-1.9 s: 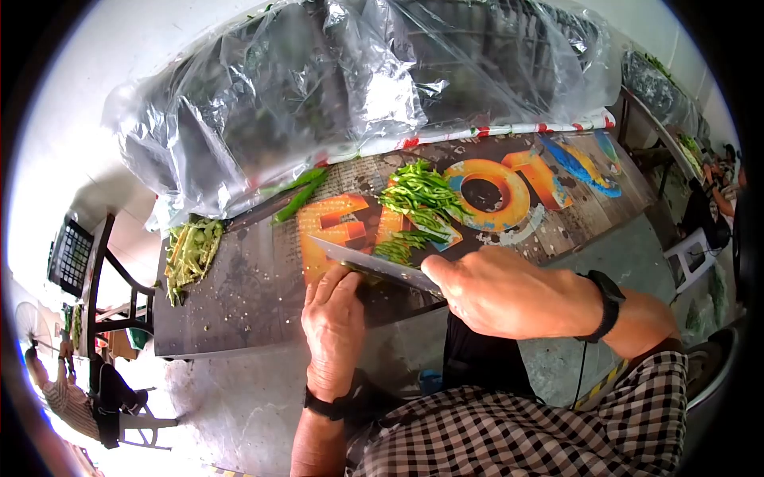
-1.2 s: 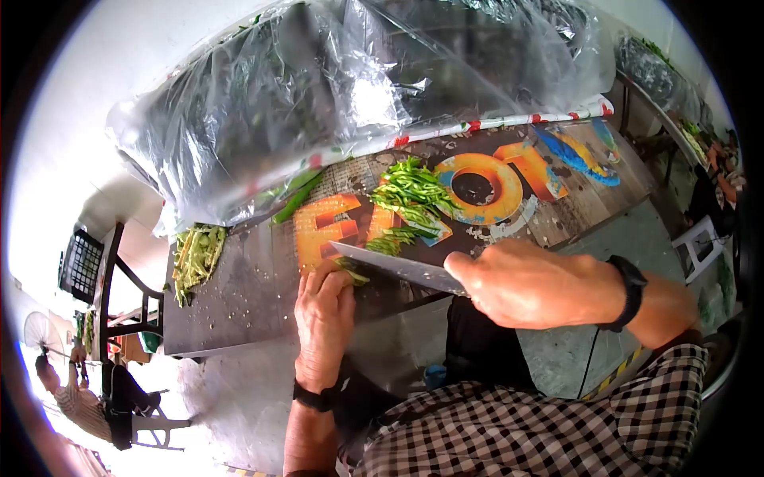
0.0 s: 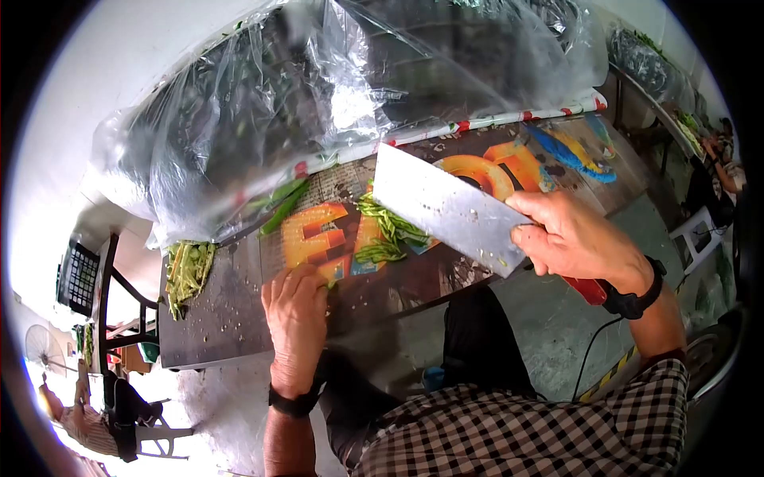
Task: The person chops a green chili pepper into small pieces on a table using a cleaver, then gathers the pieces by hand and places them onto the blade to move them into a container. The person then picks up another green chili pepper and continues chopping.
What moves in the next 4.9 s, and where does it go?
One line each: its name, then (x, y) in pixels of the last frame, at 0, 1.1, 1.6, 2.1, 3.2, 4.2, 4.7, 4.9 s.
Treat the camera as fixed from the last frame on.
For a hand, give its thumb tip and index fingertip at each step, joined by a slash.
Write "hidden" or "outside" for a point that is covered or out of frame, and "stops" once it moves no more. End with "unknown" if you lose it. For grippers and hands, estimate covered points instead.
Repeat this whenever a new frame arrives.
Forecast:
steel cleaver: (460, 215) (388, 246) (377, 240) (370, 258) (358, 276) stops
green chili pepper piece: (331, 286) (322, 289) (350, 279) (354, 280) (365, 281) (363, 278) (363, 278) (368, 283)
left hand: (321, 289)/(321, 282) (311, 294)/(313, 286) (339, 300)/(345, 285) (345, 309)/(350, 286) (363, 310)/(362, 288) stops
right hand: (522, 236)/(523, 235) (442, 253)/(447, 247) (434, 251)/(437, 249) (434, 273)/(440, 263) (435, 279)/(412, 264) (444, 291)/(411, 272) (444, 291)/(410, 271) (438, 285)/(414, 267)

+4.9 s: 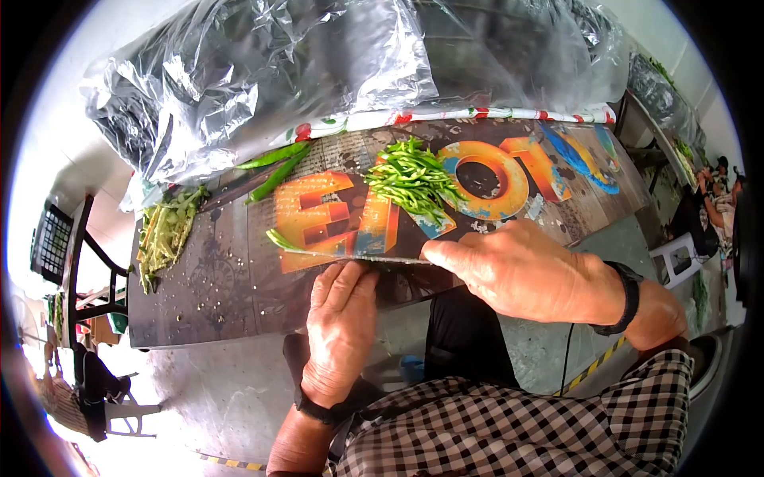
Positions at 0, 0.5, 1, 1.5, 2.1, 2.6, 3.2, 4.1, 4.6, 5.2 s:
steel cleaver: (377, 259) (391, 254) (384, 264) (379, 261) (376, 256) (381, 261) (344, 253) (377, 252) (363, 250) (383, 255)
right hand: (463, 276)/(440, 253) (472, 270)/(459, 253) (475, 277)/(459, 262) (472, 278)/(440, 255) (459, 268)/(452, 256) (468, 279)/(446, 256) (430, 271)/(421, 258) (453, 273)/(457, 263) (447, 269)/(442, 256) (455, 276)/(461, 267)

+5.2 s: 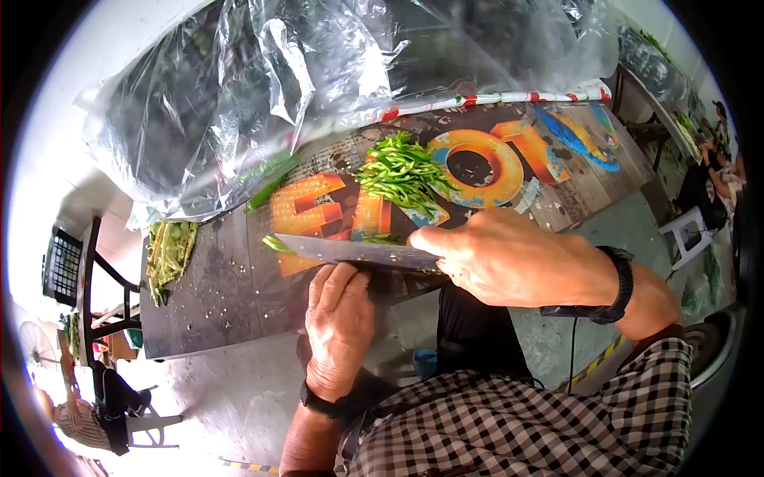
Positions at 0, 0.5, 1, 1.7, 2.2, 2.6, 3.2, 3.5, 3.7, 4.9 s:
steel cleaver: (370, 253) (334, 253) (385, 249) (379, 255) (383, 256) (382, 255) (378, 254) (377, 253) (378, 252) (365, 254)
right hand: (444, 269)/(450, 259) (408, 267)/(403, 255) (460, 264)/(467, 257) (459, 262)/(458, 257) (459, 262)/(462, 259) (458, 266)/(463, 259) (454, 269)/(459, 261) (455, 271)/(459, 260) (457, 272)/(460, 261) (452, 257)/(448, 245)

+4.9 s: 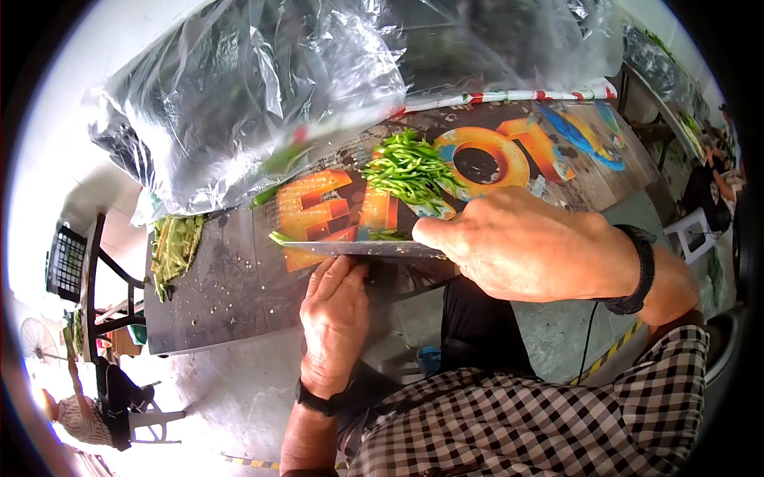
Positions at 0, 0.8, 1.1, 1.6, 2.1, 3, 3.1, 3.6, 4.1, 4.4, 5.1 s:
steel cleaver: (372, 249) (390, 229) (376, 242) (342, 245) (388, 229) (353, 250) (344, 249) (382, 219) (378, 266) (400, 181) (401, 208)
green chili pepper piece: (282, 238) (282, 238) (282, 238) (282, 238) (282, 238) (282, 238) (282, 238) (282, 238) (282, 238) (282, 238) (318, 261)
left hand: (354, 286)/(361, 266) (355, 286)/(364, 267) (356, 285)/(363, 268) (354, 284)/(362, 266) (351, 285)/(358, 269) (349, 285)/(354, 269) (348, 284)/(351, 268) (343, 285)/(345, 272) (292, 288)/(292, 273) (269, 272)/(271, 258) (306, 272)/(312, 258)
right hand: (459, 253)/(456, 241) (465, 238)/(467, 236) (448, 245)/(454, 243) (425, 247)/(418, 239) (453, 241)/(455, 224) (430, 252)/(432, 245) (419, 255)/(419, 247) (451, 239)/(455, 221) (456, 266)/(461, 264) (457, 195)/(467, 187) (458, 218)/(461, 207)

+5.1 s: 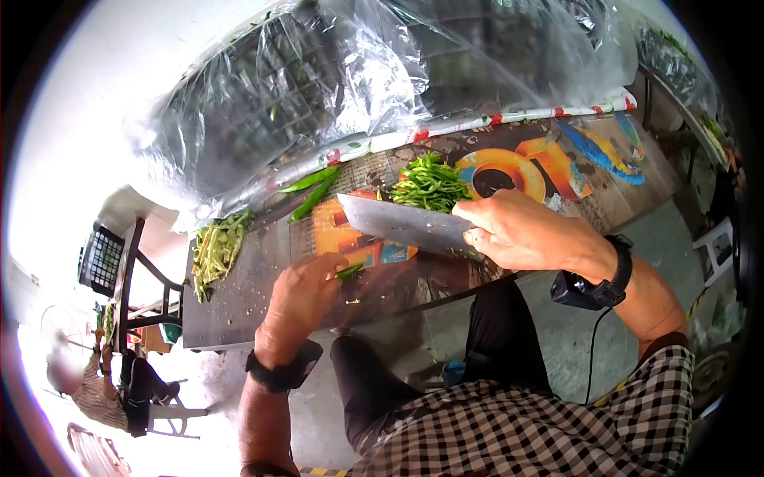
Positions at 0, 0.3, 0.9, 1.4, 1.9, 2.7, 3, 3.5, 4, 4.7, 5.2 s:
steel cleaver: (418, 227) (412, 230) (407, 232) (396, 241) (395, 245) (383, 267) (367, 269) (374, 255) (367, 257) (364, 260) (361, 264)
green chili pepper piece: (346, 272) (329, 265) (344, 267) (381, 271) stops
left hand: (335, 281)/(341, 269) (314, 271)/(319, 259) (337, 285)/(339, 276) (368, 296)/(373, 272) (374, 301)/(376, 276) stops
right hand: (469, 236)/(472, 226) (466, 238)/(468, 226) (460, 241)/(465, 229) (460, 251)/(460, 244) (460, 254)/(460, 246) (456, 273)/(453, 264) (442, 278)/(440, 269) (434, 259)/(438, 256) (428, 258)/(427, 253) (427, 266)/(432, 260) (429, 273)/(424, 264)

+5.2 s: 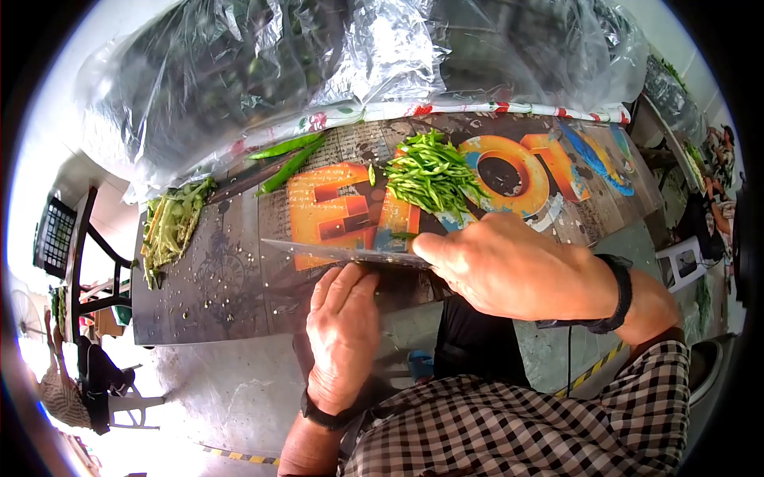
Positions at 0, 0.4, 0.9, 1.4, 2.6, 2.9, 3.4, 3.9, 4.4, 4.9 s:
steel cleaver: (362, 255) (312, 256) (361, 258) (313, 254) (370, 250) (374, 258) (389, 264) (390, 265) (343, 255) (396, 257)
green chili pepper piece: (377, 267) (376, 269) (375, 271) hidden (372, 269) (373, 275) (374, 282) (372, 280) (373, 286) (374, 292)
left hand: (364, 295)/(373, 275) (364, 295)/(370, 278) (363, 298)/(372, 282) (362, 298)/(373, 280) (359, 292)/(366, 279) (364, 295)/(367, 283) (363, 295)/(365, 286) stops
right hand: (446, 271)/(442, 260) (394, 268)/(393, 256) (446, 265)/(446, 256) (391, 258)/(386, 250) (446, 258)/(450, 252) (455, 268)/(462, 264) (463, 279)/(466, 278) (467, 283)/(477, 282) (422, 280)/(427, 272) (474, 282)/(480, 279)

